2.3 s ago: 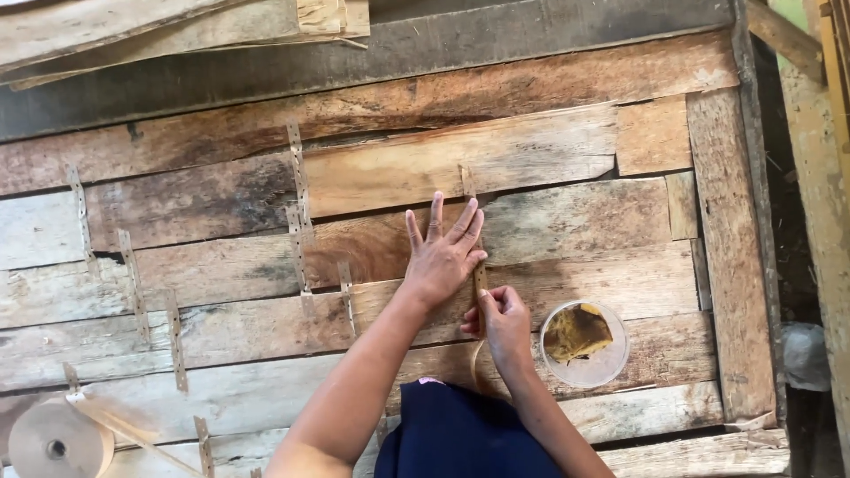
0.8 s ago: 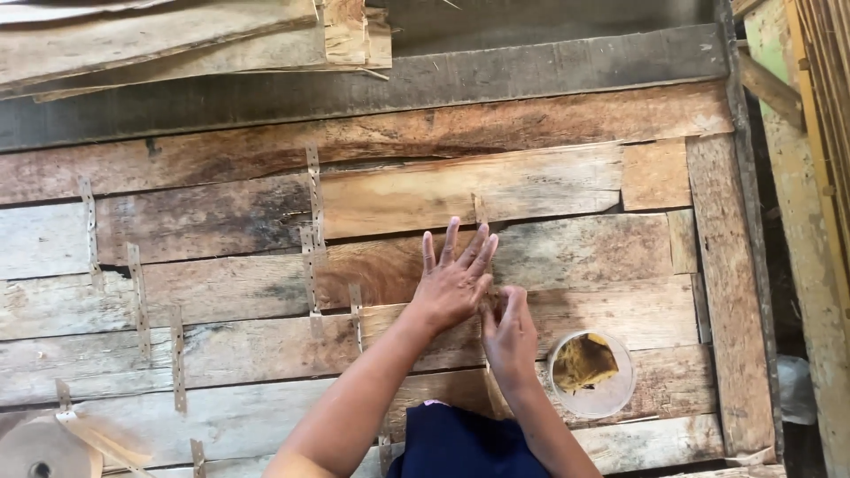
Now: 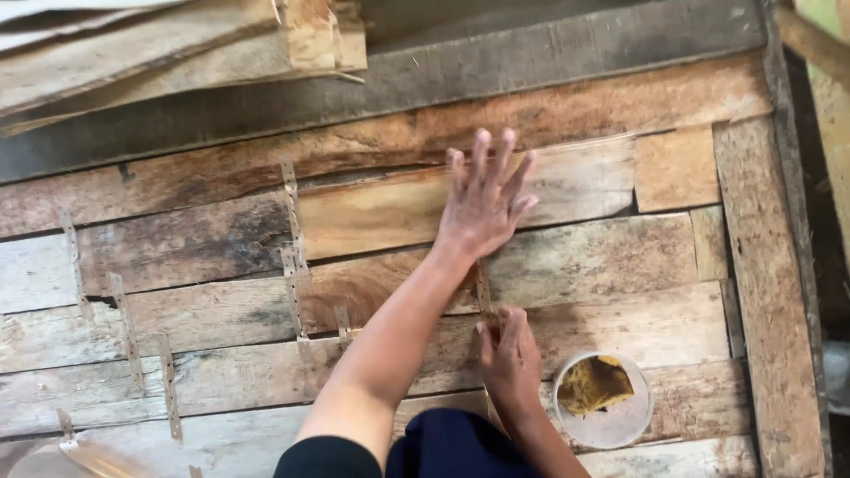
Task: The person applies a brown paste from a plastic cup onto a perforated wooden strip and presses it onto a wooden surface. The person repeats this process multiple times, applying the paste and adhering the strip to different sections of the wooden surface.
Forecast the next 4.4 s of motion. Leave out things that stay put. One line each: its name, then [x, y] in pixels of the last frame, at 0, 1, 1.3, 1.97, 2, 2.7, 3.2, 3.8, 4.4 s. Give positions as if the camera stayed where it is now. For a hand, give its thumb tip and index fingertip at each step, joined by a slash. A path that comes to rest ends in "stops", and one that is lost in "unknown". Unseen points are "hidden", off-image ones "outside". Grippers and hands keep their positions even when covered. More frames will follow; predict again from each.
perforated brown tape strip: [489, 316] [511, 376] [506, 382] [501, 373] [500, 374] [551, 429] [635, 436] [606, 434] [588, 413]
left hand: [538, 199]/[529, 149] [539, 256]/[541, 213] [543, 278]/[537, 235] [541, 222]/[532, 181] [539, 211]/[531, 169] [537, 452]/[535, 376] [544, 472]/outside [528, 454]/outside [574, 449]/[586, 470]
right hand: [482, 328]/[498, 314] [519, 348]/[527, 333] [529, 347]/[530, 333] [527, 349]/[528, 338] [527, 348]/[528, 336] [579, 442]/[572, 434] [742, 444]/[750, 413] outside [586, 430]/[567, 386]

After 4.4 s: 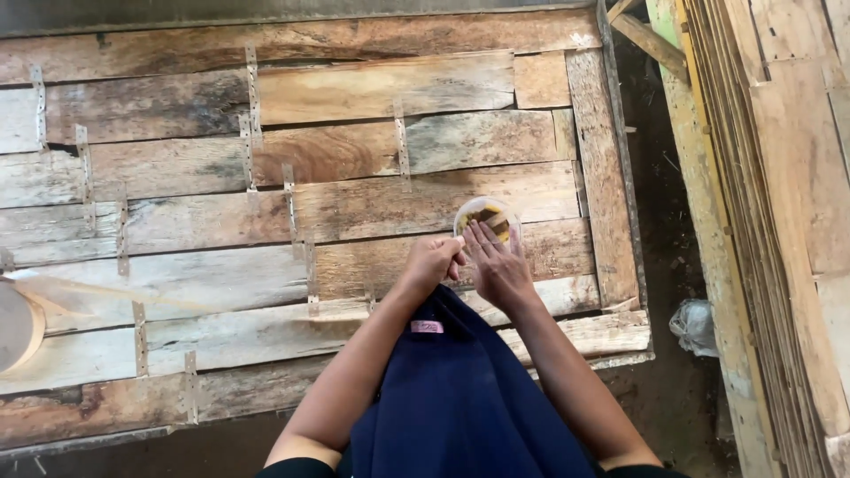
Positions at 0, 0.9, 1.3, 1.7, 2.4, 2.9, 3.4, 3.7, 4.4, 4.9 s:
perforated brown tape strip: [475, 236] [452, 377] [576, 332] [615, 250] [529, 83] [515, 90] [522, 78] [520, 75] [515, 97] [515, 93]
left hand: [460, 244]/[469, 260] [449, 410]/[465, 402] [548, 446]/[543, 413] [613, 219]/[603, 210] [525, 42]/[528, 35] [505, 53]/[505, 47] [505, 43]/[504, 39] [507, 44]/[506, 38] [508, 54]/[506, 48] [510, 58]/[518, 45]
right hand: [480, 271]/[465, 230] [442, 332]/[446, 289] [587, 313]/[612, 276] [623, 266]/[619, 239] [534, 115]/[528, 119] [519, 109]/[512, 116] [519, 102]/[534, 107] [516, 104]/[534, 109] [518, 115]/[510, 122] [518, 111]/[512, 121]

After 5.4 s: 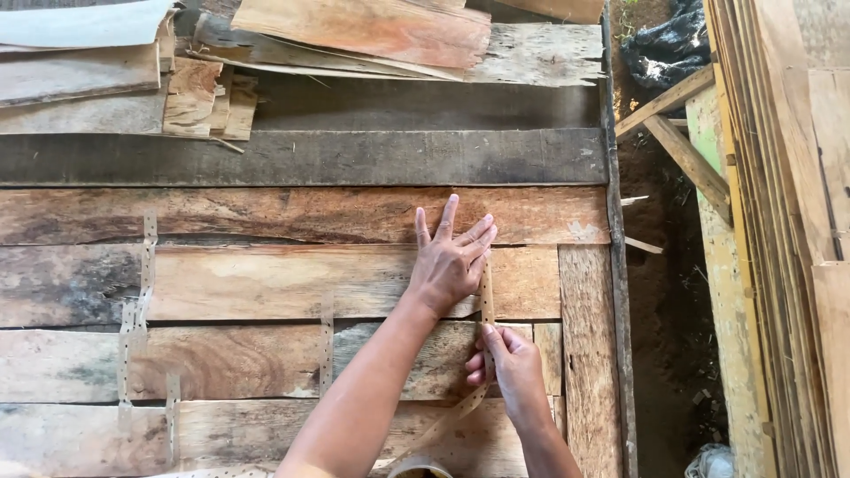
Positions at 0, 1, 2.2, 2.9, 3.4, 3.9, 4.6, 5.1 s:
perforated brown tape strip: [487, 299] [488, 309] [486, 336] [487, 337] [484, 348] [484, 344] stops
left hand: [488, 259]/[497, 226] [496, 291]/[501, 256] [499, 329]/[502, 260] [495, 348]/[500, 257] [488, 319]/[500, 251] [494, 296]/[464, 196] [491, 239]/[445, 187] [459, 214]/[425, 181]
right hand: [484, 327]/[474, 344] [483, 323]/[477, 344] [481, 336]/[480, 359] [482, 345]/[480, 356] [480, 341]/[504, 337] [477, 341]/[496, 339] stops

